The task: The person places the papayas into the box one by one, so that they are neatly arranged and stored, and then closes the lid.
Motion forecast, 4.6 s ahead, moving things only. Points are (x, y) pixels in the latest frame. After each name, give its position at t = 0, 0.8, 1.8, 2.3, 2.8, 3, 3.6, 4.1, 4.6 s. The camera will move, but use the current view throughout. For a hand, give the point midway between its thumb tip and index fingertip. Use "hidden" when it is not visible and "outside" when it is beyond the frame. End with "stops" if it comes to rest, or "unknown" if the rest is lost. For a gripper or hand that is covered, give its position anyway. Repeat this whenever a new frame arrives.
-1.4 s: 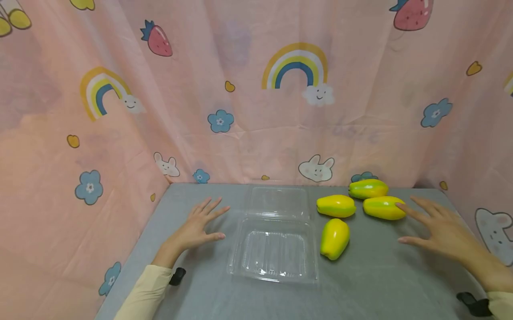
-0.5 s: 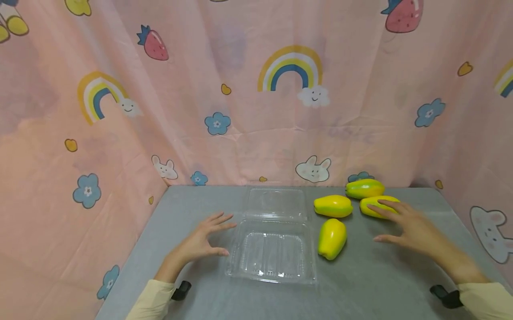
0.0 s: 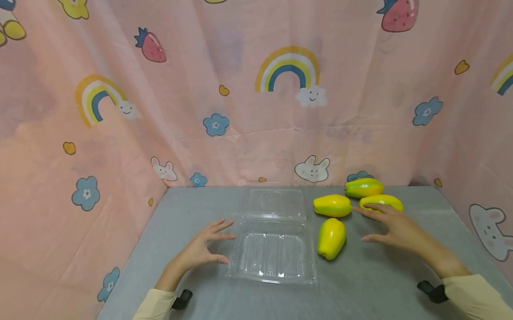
right hand: (364, 224) (351, 227) (340, 229) (342, 230) (342, 230) (342, 230) (343, 230) (343, 230) (347, 229)

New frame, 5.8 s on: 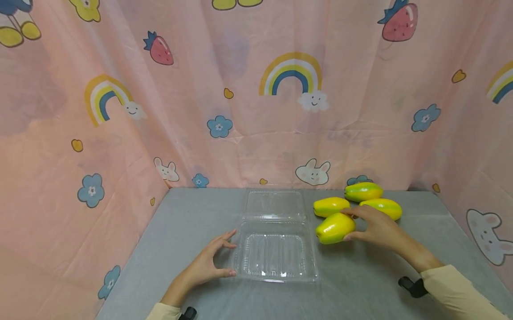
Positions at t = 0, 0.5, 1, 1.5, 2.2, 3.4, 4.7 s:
yellow-green papaya: (336, 228) (331, 226) (322, 225) (314, 225) (303, 223) (286, 223) (264, 225)
right hand: (349, 224) (343, 222) (334, 220) (325, 220) (314, 219) (297, 221) (275, 222)

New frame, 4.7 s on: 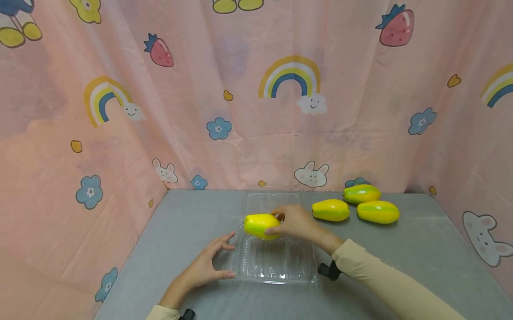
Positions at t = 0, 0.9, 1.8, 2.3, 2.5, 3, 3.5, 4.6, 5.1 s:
yellow-green papaya: (263, 227) (257, 231) (254, 236) stops
right hand: (274, 223) (269, 228) (266, 234) (266, 236) (266, 236) (267, 238) (269, 238) stops

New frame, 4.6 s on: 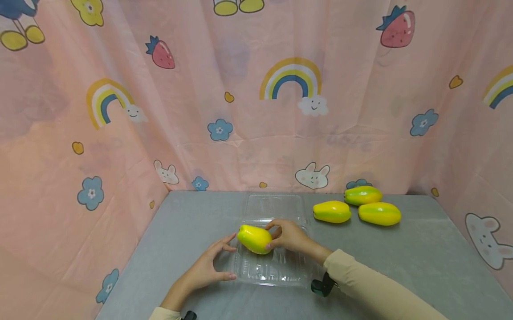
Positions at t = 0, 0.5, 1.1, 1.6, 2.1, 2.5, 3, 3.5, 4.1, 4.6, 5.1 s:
right hand: (272, 237) (273, 238) (272, 236) (272, 235) (280, 231) (292, 220) (318, 202) (335, 195) (342, 197) (341, 203) (339, 206)

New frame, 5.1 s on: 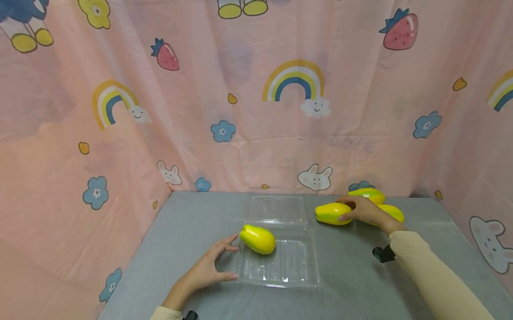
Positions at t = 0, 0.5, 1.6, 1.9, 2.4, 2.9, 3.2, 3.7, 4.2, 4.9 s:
yellow-green papaya: (334, 213) (334, 214) (333, 211) (333, 211) (327, 212) (318, 215) (313, 220) (307, 223) (299, 226) (294, 231)
right hand: (341, 208) (341, 208) (343, 206) (342, 206) (336, 207) (329, 210) (324, 215) (318, 218) (311, 222) (305, 227)

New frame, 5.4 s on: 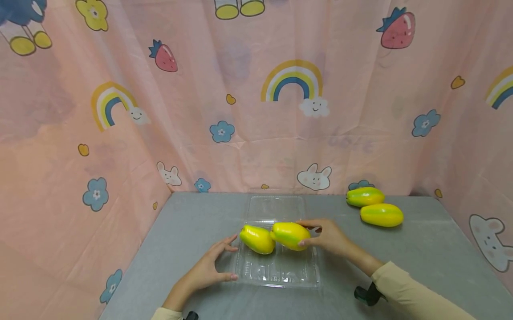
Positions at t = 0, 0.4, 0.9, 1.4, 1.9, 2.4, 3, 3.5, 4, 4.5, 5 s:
right hand: (303, 231) (303, 233) (302, 236) (302, 238) (302, 239) (302, 238) (302, 238) (303, 236) (303, 237) (306, 235) (318, 227)

